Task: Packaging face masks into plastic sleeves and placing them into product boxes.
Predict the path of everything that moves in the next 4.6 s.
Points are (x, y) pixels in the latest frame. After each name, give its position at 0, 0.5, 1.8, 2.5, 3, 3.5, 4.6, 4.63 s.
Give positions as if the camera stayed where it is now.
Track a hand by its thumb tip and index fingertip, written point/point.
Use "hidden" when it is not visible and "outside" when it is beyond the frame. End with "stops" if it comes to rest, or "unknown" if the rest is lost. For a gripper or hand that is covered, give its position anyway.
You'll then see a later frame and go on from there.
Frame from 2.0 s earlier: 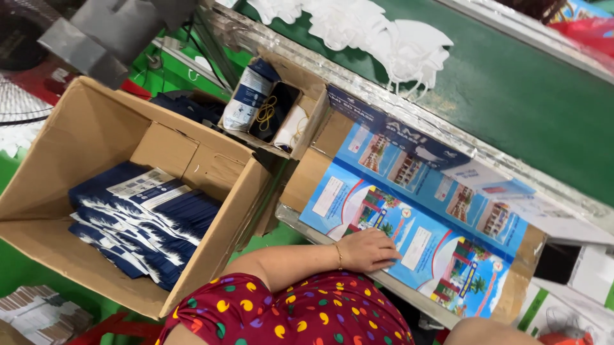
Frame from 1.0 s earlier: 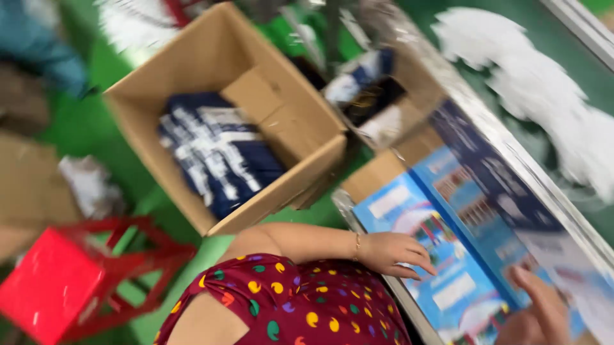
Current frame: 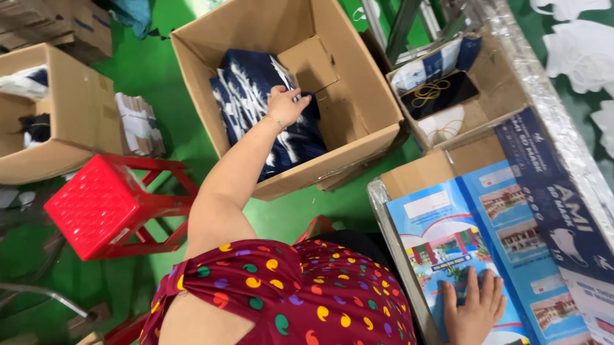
stack of white and navy plastic sleeves: (278, 96) (288, 103) (505, 261) (467, 198) (490, 210) (499, 199) stops
bunch of white face masks: (606, 127) (606, 127) (606, 127) (606, 127) (606, 127) (606, 127) outside outside
left hand: (309, 100)/(300, 96) (269, 98)/(258, 78) (462, 261)/(473, 261) (444, 208)/(452, 204) (460, 219)/(446, 178) (447, 250)/(451, 254) outside outside
right hand: (445, 284)/(472, 271) (443, 285)/(466, 270) (482, 288)/(503, 281) outside (490, 335)/(500, 338) (461, 297)/(474, 286) (497, 340)/(523, 342) (498, 339)/(525, 341)

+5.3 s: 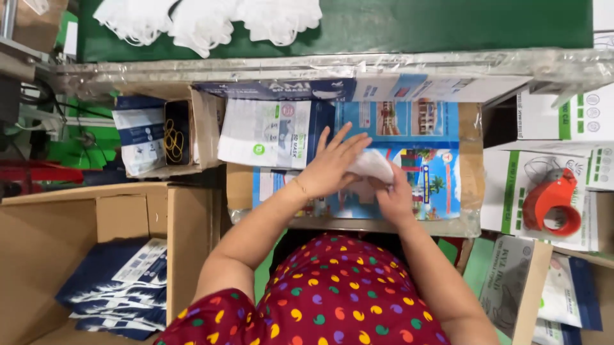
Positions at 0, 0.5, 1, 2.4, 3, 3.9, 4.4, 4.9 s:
bunch of white face masks: (370, 169) (364, 173) (399, 163) (350, 192) hidden hidden hidden hidden
bunch of white face masks: (280, 17) (280, 17) (280, 17) (280, 17) (280, 17) (365, 44) (364, 177) (387, 179)
white and navy plastic mask sleeve: hidden hidden (268, 133) (327, 182) (347, 182) (420, 116) (398, 125) (398, 125)
left hand: (356, 182)/(369, 139) (356, 178)/(375, 147) (316, 142)/(314, 126) (354, 160)/(351, 159) (362, 169)/(355, 164) (352, 74)/(352, 52) (354, 194)/(371, 144) (342, 158)/(348, 135)
right hand: (370, 180)/(384, 154) (364, 182)/(375, 156) (423, 178)/(416, 167) (367, 195)/(362, 188) (367, 176)/(367, 173) (426, 164)/(442, 138) (356, 199)/(371, 157) (395, 184)/(391, 174)

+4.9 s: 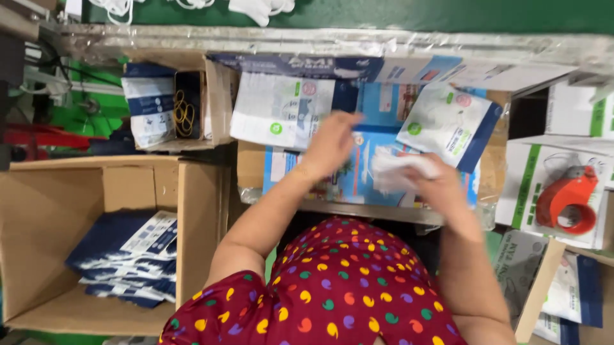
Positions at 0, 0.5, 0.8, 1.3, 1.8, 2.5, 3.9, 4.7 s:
bunch of white face masks: (401, 171) (381, 158) (367, 166) (390, 148) (376, 161) hidden hidden hidden
bunch of white face masks: (261, 8) (261, 8) (261, 8) (261, 8) (261, 8) (261, 8) (380, 161) (384, 172)
white and navy plastic mask sleeve: hidden (296, 112) (304, 103) (337, 141) (349, 174) (361, 180) (453, 130) (453, 130)
left hand: (355, 146)/(363, 121) (333, 121)/(330, 104) (338, 119)/(335, 116) (368, 156)/(364, 152) (363, 142)/(359, 141) (379, 164)/(366, 156) (359, 175)/(361, 111) (364, 179)/(388, 151)
right hand: (408, 176)/(405, 165) (394, 170)/(393, 151) (376, 174)/(377, 156) (381, 146)/(381, 144) (378, 177)/(370, 165) (383, 167)/(378, 161) (377, 175)/(399, 145) (372, 181)/(375, 167)

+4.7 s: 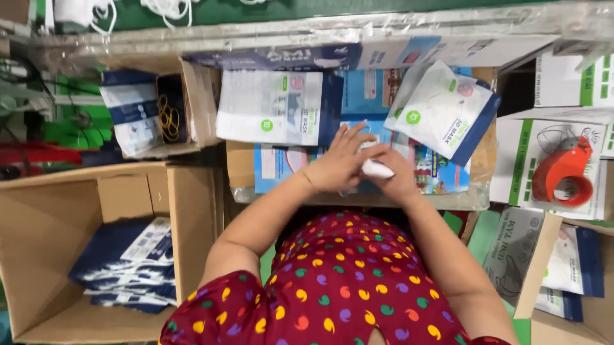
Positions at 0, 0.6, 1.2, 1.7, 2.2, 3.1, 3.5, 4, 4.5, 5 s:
bunch of white face masks: (376, 165) (380, 159) (362, 170) (375, 152) (363, 164) hidden hidden hidden hidden hidden
bunch of white face masks: (260, 4) (260, 4) (260, 4) (260, 4) (260, 4) (260, 4) (260, 4) (260, 4) outside (365, 76)
white and navy plastic mask sleeve: hidden (290, 114) (317, 116) (343, 144) (344, 174) (370, 178) (462, 113) (426, 107) (425, 116) (425, 116)
left hand: (359, 175)/(381, 145) (328, 126)/(324, 108) (335, 130)/(334, 129) (352, 146)/(350, 141) (356, 144)/(351, 144) (381, 159)/(373, 152) (420, 117)/(406, 94) (396, 126)/(375, 86) outside (348, 112)/(354, 100)
right hand: (368, 177)/(370, 163) (389, 168)/(390, 149) (362, 168)/(364, 149) (366, 165)/(362, 156) (370, 179)/(365, 170) (394, 166)/(392, 160) (485, 124)/(482, 119) (431, 117)/(464, 86) (408, 126)/(422, 102) (395, 141)/(419, 113)

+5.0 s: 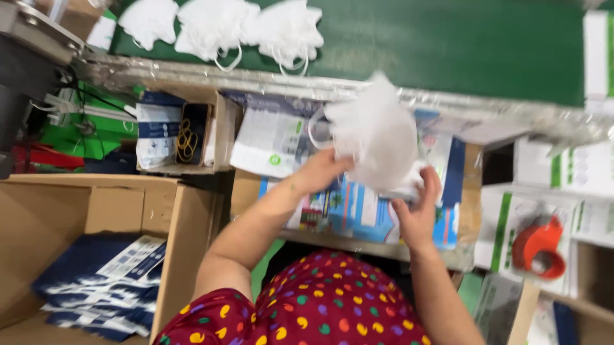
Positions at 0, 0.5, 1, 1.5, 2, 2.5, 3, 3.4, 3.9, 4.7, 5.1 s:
bunch of white face masks: (374, 134) (350, 213) (358, 226) (346, 222) (340, 216) (353, 216) (345, 238) hidden hidden hidden hidden
white and navy plastic mask sleeve: hidden hidden hidden (292, 155) (317, 170) (327, 192) (326, 214) (333, 219) (347, 233) (400, 180) (436, 166)
left hand: (353, 160)/(359, 149) (341, 241)/(354, 190) (340, 219)/(354, 192) (327, 173)/(325, 153) (328, 198)/(327, 195) (339, 210)/(337, 202) (347, 212)/(346, 209) (345, 205)/(340, 200) (348, 225)/(346, 217) (358, 202)/(360, 177) (408, 210)/(422, 178)
right hand: (394, 193)/(418, 170) (354, 231)/(365, 201) (366, 232)/(364, 214) (366, 237)/(358, 213) (350, 218)/(357, 203) (348, 225)/(348, 216) (350, 237)/(346, 224) (350, 236)/(348, 229) (362, 229)/(358, 210) (434, 186)/(434, 188) (443, 168)/(472, 147)

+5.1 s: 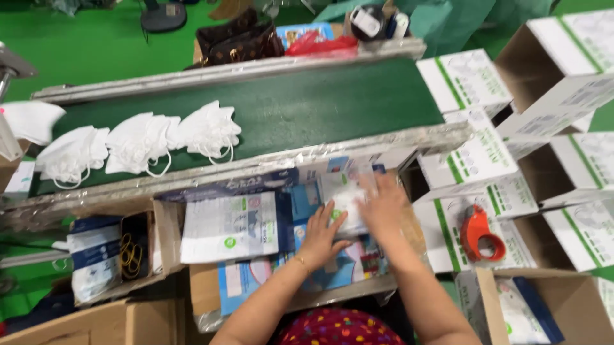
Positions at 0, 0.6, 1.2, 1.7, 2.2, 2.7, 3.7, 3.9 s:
left hand: (348, 244)/(345, 212) (342, 243)/(343, 222) (339, 244)/(341, 224) (339, 247)/(340, 227) (343, 252)/(337, 247) (345, 257)/(335, 256) (337, 256)/(332, 254) (336, 254)/(336, 247)
right hand: (358, 198)/(368, 175) (344, 203)/(347, 185) (340, 205)/(344, 187) (339, 207)/(342, 189) stops

